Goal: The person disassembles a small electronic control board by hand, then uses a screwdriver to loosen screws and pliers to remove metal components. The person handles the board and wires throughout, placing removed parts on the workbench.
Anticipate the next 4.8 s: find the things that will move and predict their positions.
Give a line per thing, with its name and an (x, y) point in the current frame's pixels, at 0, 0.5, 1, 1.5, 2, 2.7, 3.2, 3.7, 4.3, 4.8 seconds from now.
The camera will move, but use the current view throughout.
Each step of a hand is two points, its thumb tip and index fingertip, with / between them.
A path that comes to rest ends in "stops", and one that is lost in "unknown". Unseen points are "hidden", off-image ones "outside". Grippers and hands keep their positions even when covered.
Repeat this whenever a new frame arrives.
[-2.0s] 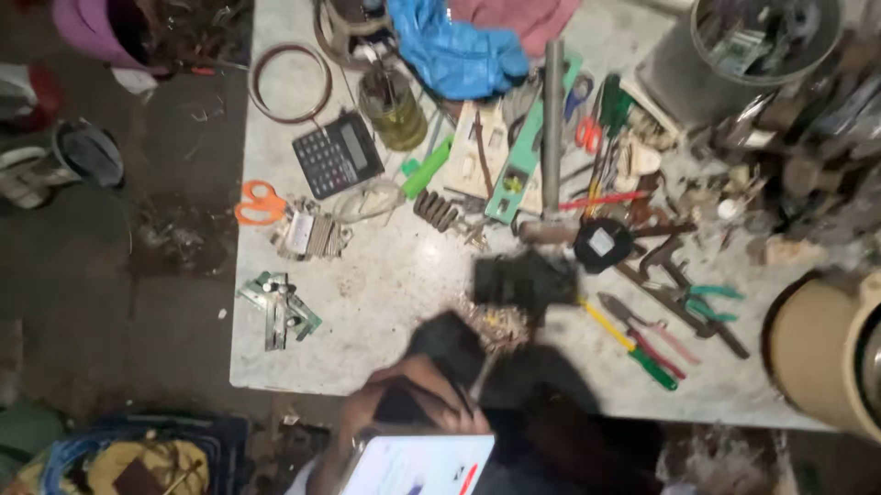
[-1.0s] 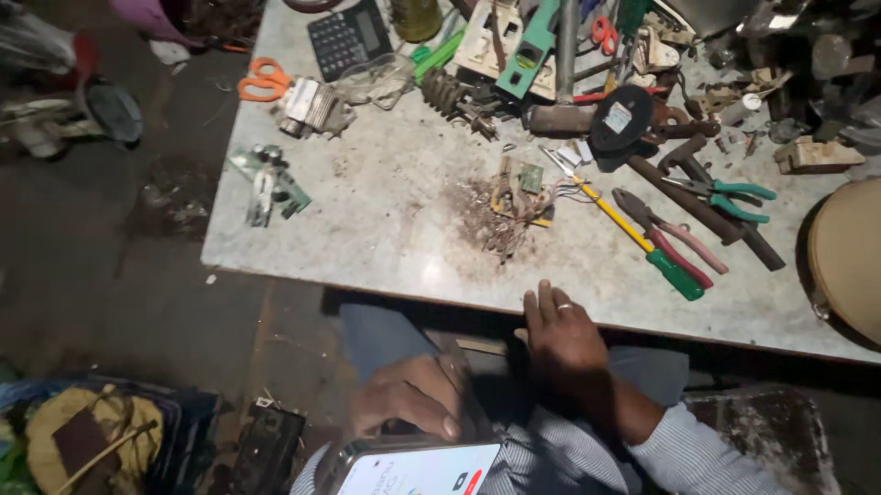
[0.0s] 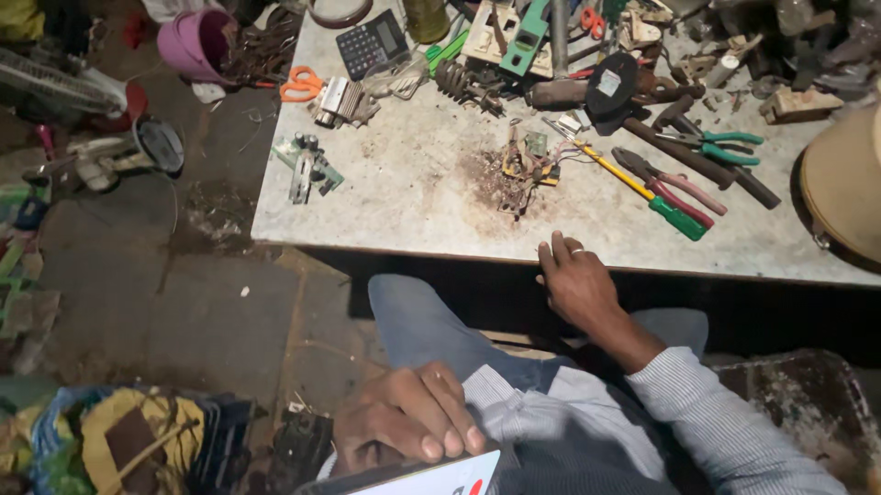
smartphone: (413, 480) (338, 410) (458, 354) (587, 306) (617, 310) (584, 324) (627, 269) (718, 215) (717, 214) (719, 208)
left hand: (401, 450)/(419, 439) (329, 389)/(370, 377) (440, 345)/(468, 347) (617, 291)/(615, 286) (636, 297)/(638, 290) (620, 317)/(622, 286) (580, 315)/(575, 256) (508, 303)/(510, 278) (508, 306)/(511, 283) (496, 303)/(498, 279)
right hand: (543, 284)/(544, 246) (555, 274)/(539, 243) (555, 302)/(544, 253) (563, 299)/(559, 268) (633, 304)/(619, 278) (618, 403)/(622, 272) (611, 300)/(671, 254) (697, 240)/(752, 223) (693, 241)/(754, 223) (690, 259)/(747, 234)

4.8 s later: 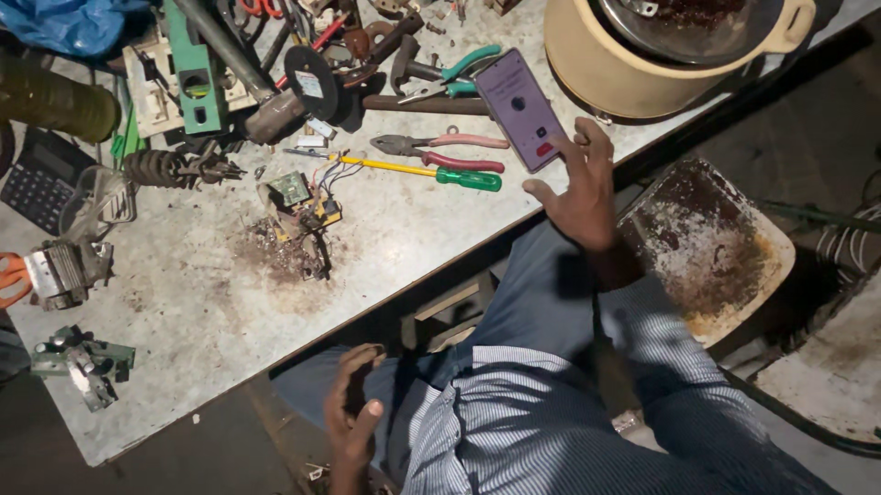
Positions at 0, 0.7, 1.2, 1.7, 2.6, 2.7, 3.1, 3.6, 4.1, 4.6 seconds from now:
smartphone: (520, 110) (507, 96) stops
yellow circuit board with wires: (299, 205) (299, 205) (299, 205) (279, 214) (274, 247) (275, 243) (273, 230) (230, 301) (223, 326) (235, 327)
left hand: (374, 402)/(369, 353) (338, 353)/(323, 323) (281, 286)/(264, 263) (288, 230)/(261, 215) (285, 294)/(270, 286) (287, 293)/(280, 280) (263, 301)/(256, 281) (262, 361)/(240, 276) (233, 370)/(219, 288) (215, 393)/(229, 288)
right hand: (526, 186)/(556, 136) (543, 191)/(574, 140) (558, 158)/(579, 130) (446, 205)/(447, 172) (300, 258)/(304, 233) (299, 248)/(302, 222) (304, 231)/(298, 200) (270, 281)/(217, 247) (279, 308)/(287, 294) (285, 314)/(303, 323)

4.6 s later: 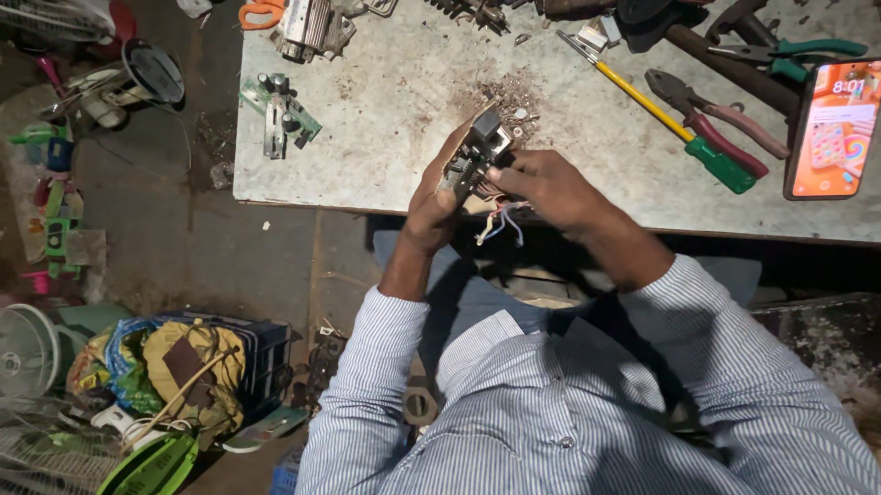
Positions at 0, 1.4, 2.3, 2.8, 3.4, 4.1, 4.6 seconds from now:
left hand: (450, 191)/(489, 115) (436, 175)/(458, 121) (439, 184)/(461, 131) (415, 169)/(462, 133) (423, 169)/(475, 125) (440, 186)/(471, 134) (460, 197)/(482, 137)
right hand: (494, 174)/(492, 194) (512, 161)/(498, 179) (495, 198)/(491, 202) (487, 194)/(487, 195) (492, 206)/(497, 198) (497, 202)/(494, 197) (502, 202)/(500, 187)

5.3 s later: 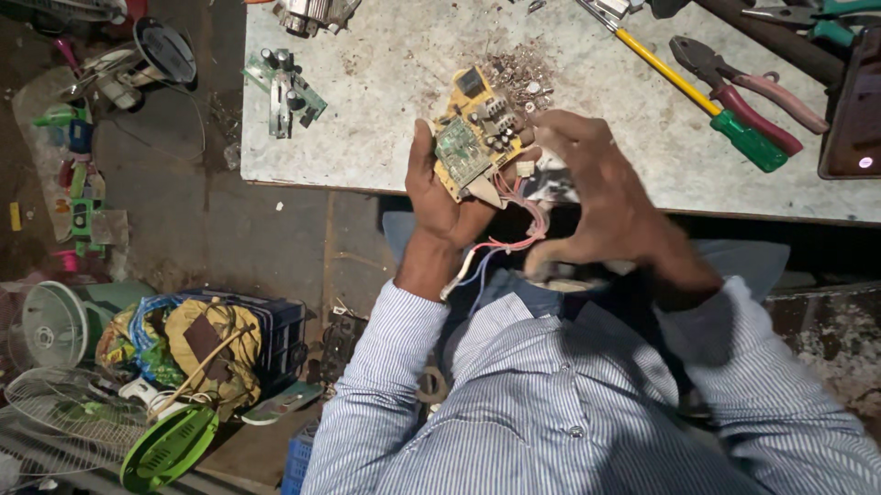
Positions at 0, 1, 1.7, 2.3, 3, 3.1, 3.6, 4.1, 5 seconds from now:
yellow circuit board with wires: (476, 135) (495, 155) (500, 167) (507, 162) (503, 143) (503, 139) (501, 151) (496, 158) (494, 181)
left hand: (419, 123)/(491, 105) (446, 145)/(515, 124) (448, 154)/(513, 134) (460, 159)/(516, 142) (462, 130)/(526, 132) (459, 130)/(528, 130) (507, 161)/(482, 91) (521, 199)/(472, 92) (511, 233)/(489, 120)
right hand: (526, 258)/(541, 129) (537, 221)/(534, 193) (523, 228)/(537, 210) (519, 225)/(537, 202) (545, 171)/(536, 149) (545, 168)/(533, 156) (554, 156)/(528, 169) (563, 162)/(594, 110) (532, 223)/(503, 182)

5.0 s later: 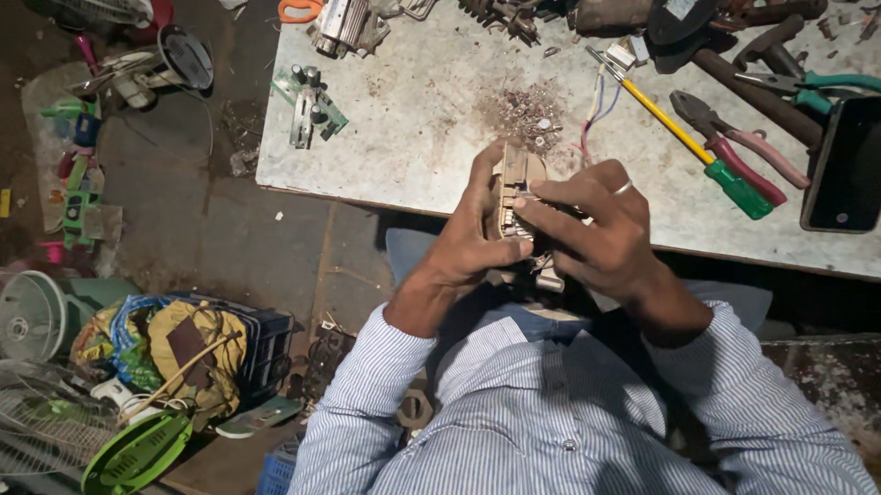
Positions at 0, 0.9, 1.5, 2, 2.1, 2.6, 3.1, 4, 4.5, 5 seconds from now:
left hand: (527, 250)/(513, 144) (527, 254)/(529, 149) (542, 252)/(502, 137) (541, 245)/(504, 137) (542, 246)/(506, 138) (537, 235)/(502, 141) (539, 245)/(522, 140) (544, 253)/(530, 151) (550, 245)/(529, 143) (548, 243)/(528, 139)
right hand: (547, 243)/(526, 201) (543, 234)/(533, 199) (541, 218)/(544, 198) (536, 211)/(542, 202) (536, 210)/(545, 203) (549, 209)/(558, 197) (544, 218)/(553, 215) (559, 216)/(565, 212) (554, 224)/(553, 214) (557, 216)/(563, 211)

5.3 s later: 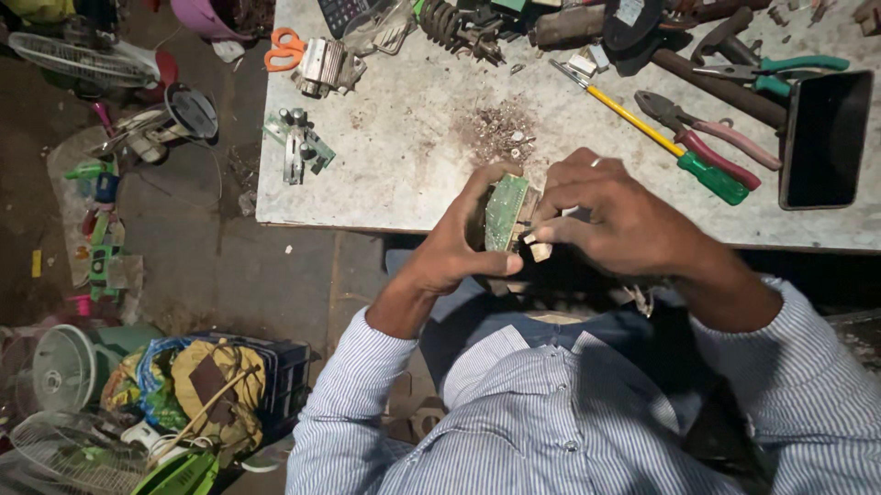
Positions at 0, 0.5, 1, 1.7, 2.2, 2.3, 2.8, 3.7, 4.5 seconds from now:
yellow circuit board with wires: (507, 214) (495, 205) (494, 211) (498, 204) (494, 212) (501, 209) (501, 202) (503, 236) (497, 253)
left hand: (517, 267)/(517, 169) (522, 250)/(495, 157) (529, 248)/(489, 165) (531, 252)/(494, 172) (532, 237)/(492, 158) (530, 238)/(490, 157) (497, 251)/(492, 165) (482, 222)/(523, 182) (471, 220)/(531, 202)
right hand: (539, 234)/(545, 225) (529, 226)/(531, 215) (529, 230)/(530, 224) (536, 224)/(547, 218) (541, 234)/(551, 230) (556, 225)/(565, 220) (600, 201)/(601, 194) (586, 206)/(571, 176) (576, 203)/(567, 193)

